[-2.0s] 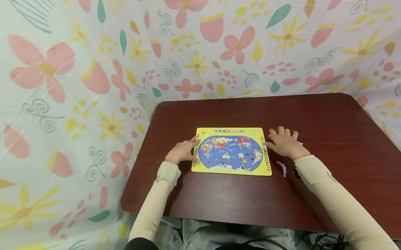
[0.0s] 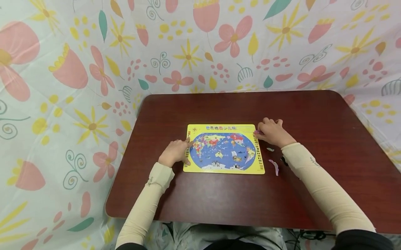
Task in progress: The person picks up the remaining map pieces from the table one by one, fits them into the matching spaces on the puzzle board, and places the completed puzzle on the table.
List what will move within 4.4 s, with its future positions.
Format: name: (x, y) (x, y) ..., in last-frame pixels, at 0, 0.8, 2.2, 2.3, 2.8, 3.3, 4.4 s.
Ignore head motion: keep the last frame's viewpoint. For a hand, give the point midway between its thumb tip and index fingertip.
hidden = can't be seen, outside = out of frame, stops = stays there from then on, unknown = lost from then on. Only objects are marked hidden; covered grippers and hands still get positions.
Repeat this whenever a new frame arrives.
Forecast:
dark pink map piece: (257, 133) (235, 136) (233, 137) (233, 137) (233, 138) (237, 138) (237, 138)
right hand: (264, 136) (242, 138) (243, 138) (243, 138) (240, 138) (250, 137) (278, 150)

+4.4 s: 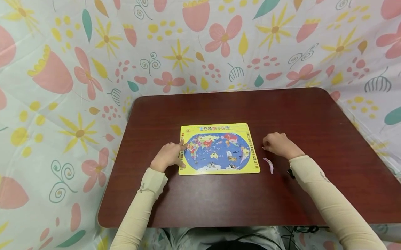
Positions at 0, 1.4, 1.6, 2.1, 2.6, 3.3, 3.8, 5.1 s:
small green map piece: (264, 148) (252, 144) (249, 143) (236, 141) stops
right hand: (270, 148) (258, 147) (255, 146) (243, 143) (241, 144) (241, 142) (249, 142) (284, 139)

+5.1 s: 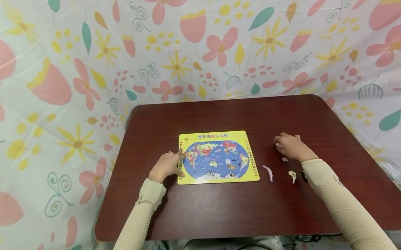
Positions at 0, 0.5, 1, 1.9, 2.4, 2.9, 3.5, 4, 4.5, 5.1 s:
white and purple map piece: (279, 145) (279, 145) (280, 147) (278, 149) (274, 147) (265, 146) (252, 144) (242, 145) (233, 145) (231, 146)
right hand: (281, 145) (285, 147) (288, 148) (288, 150) (285, 149) (274, 148) (260, 147) (250, 147) (243, 148) (240, 150)

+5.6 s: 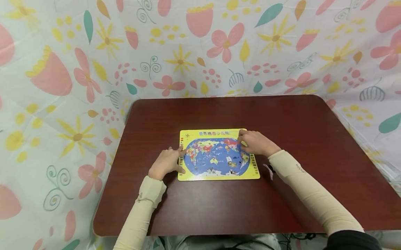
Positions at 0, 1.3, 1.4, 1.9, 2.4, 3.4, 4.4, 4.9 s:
long curved lilac map piece: (270, 171) (270, 171) (270, 169) (270, 170) (272, 169) (273, 168) (255, 161) (246, 160)
right hand: (246, 146) (274, 169) (274, 169) (273, 171) (275, 173) (278, 173) (262, 163) (250, 162)

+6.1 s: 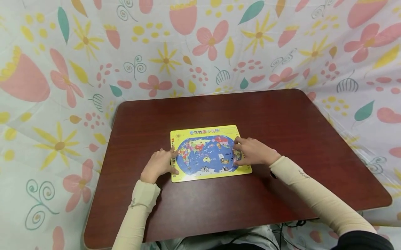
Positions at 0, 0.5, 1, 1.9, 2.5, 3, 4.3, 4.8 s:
pale yellow map piece: hidden (282, 167) (282, 167) (282, 166) (281, 165) (274, 161) (243, 149) (238, 152)
right hand: (240, 159) (254, 154) (272, 155) (288, 169) (287, 169) (281, 165) (249, 152) (243, 155)

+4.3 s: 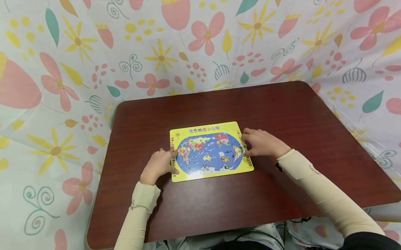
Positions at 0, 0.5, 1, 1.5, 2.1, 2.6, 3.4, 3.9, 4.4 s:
pale yellow map piece: (244, 147) (239, 150) stops
right hand: (250, 150) (244, 153) (244, 155) (243, 155) (254, 149) (272, 144) (283, 149) stops

